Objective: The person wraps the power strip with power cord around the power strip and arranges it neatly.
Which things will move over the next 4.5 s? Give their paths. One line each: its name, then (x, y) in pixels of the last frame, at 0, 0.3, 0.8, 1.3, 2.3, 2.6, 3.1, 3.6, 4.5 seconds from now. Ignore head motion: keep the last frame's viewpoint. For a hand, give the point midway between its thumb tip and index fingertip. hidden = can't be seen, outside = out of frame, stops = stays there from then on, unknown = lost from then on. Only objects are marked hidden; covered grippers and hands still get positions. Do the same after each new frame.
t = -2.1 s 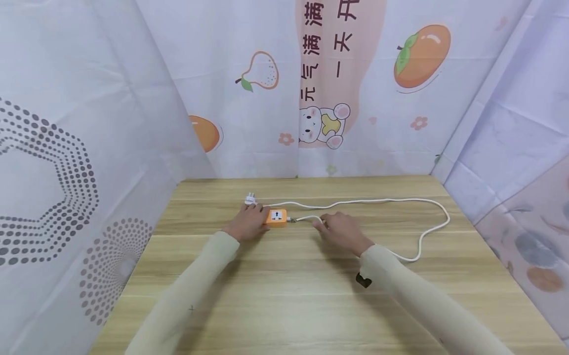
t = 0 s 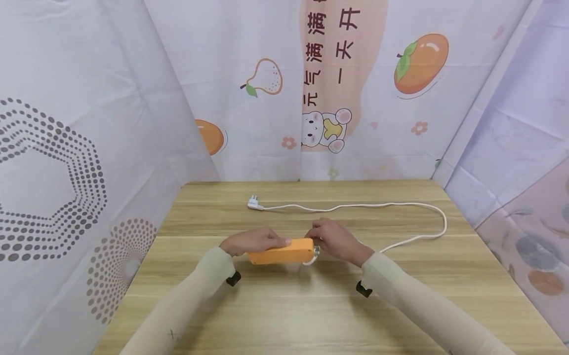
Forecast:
orange power strip with white cord: (282, 252) (289, 251) (285, 240) (284, 230) (284, 246) (288, 255) (292, 263) (295, 256) (285, 230)
left hand: (281, 251) (288, 254) (284, 241) (280, 231) (286, 243) (282, 261) (293, 271) (294, 261) (280, 238)
right hand: (307, 245) (306, 241) (305, 230) (309, 232) (311, 255) (316, 260) (313, 252) (311, 245) (309, 240)

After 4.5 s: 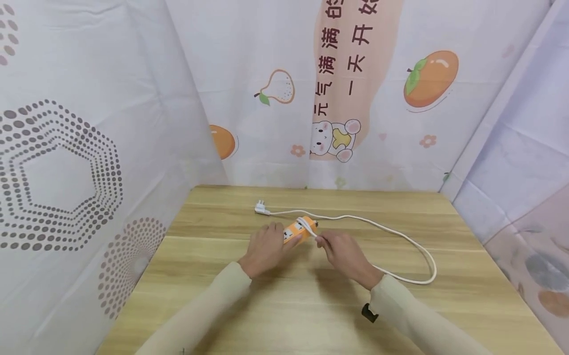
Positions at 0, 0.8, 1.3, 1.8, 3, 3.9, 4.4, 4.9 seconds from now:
orange power strip with white cord: (293, 235) (298, 240) (298, 244) (299, 244) (308, 264) (298, 237) (294, 222) (294, 227)
left hand: (287, 242) (296, 238) (299, 243) (299, 245) (308, 269) (294, 244) (291, 232) (291, 229)

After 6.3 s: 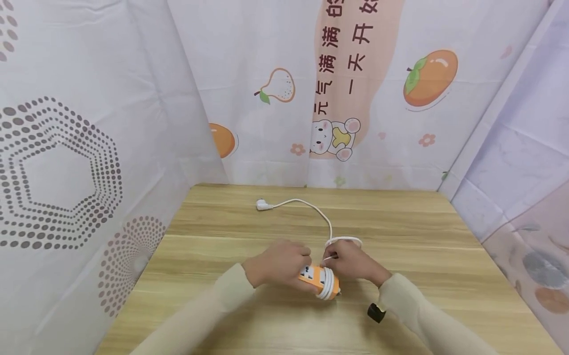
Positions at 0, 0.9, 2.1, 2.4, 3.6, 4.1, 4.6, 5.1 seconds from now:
orange power strip with white cord: (309, 278) (308, 250) (295, 223) (299, 224) (304, 278) (308, 287) (306, 257) (300, 234)
left hand: (305, 285) (303, 256) (291, 233) (292, 231) (308, 283) (307, 293) (305, 261) (301, 234)
right hand: (322, 267) (328, 249) (320, 254) (321, 254) (320, 274) (315, 274) (314, 251) (316, 242)

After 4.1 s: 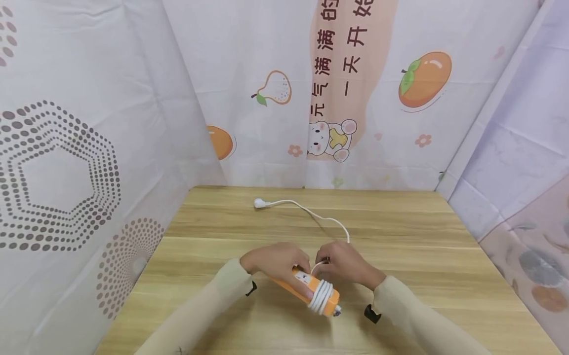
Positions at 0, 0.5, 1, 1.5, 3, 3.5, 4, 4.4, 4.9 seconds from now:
orange power strip with white cord: (305, 287) (303, 257) (297, 234) (292, 226) (303, 264) (305, 290) (311, 278) (308, 265) (300, 244)
left hand: (304, 293) (303, 262) (298, 234) (288, 236) (307, 270) (308, 299) (307, 290) (309, 272) (300, 248)
right hand: (312, 274) (311, 251) (313, 242) (313, 246) (317, 274) (311, 283) (311, 270) (311, 258) (311, 251)

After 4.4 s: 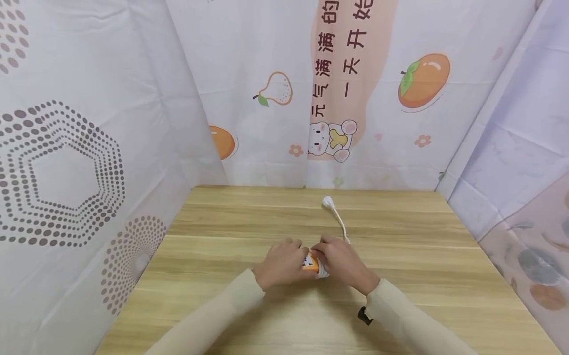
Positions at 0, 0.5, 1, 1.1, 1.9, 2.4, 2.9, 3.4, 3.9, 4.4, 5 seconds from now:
orange power strip with white cord: (308, 263) (300, 242) (296, 231) (295, 228) (299, 237) (302, 240) (306, 254) (313, 287) (311, 268) (305, 239) (302, 232)
left hand: (308, 270) (300, 246) (296, 238) (296, 234) (299, 232) (306, 234) (309, 255) (312, 295) (310, 277) (307, 246) (305, 241)
right hand: (311, 256) (311, 249) (312, 244) (313, 247) (314, 254) (312, 255) (318, 262) (325, 261) (317, 256) (313, 250) (314, 243)

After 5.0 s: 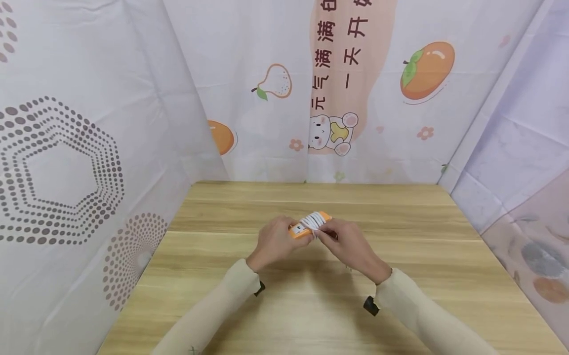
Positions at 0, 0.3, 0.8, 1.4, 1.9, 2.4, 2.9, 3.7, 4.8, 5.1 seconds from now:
orange power strip with white cord: (303, 228) (303, 222) (304, 228) (313, 259) (314, 297) (317, 320) (307, 257) (301, 220) (318, 266) (317, 261)
left hand: (306, 237) (301, 227) (302, 228) (312, 265) (314, 277) (311, 327) (303, 260) (286, 224) (309, 270) (308, 266)
right hand: (314, 239) (315, 243) (309, 249) (316, 262) (316, 257) (321, 249) (315, 232) (322, 238) (318, 259) (315, 251)

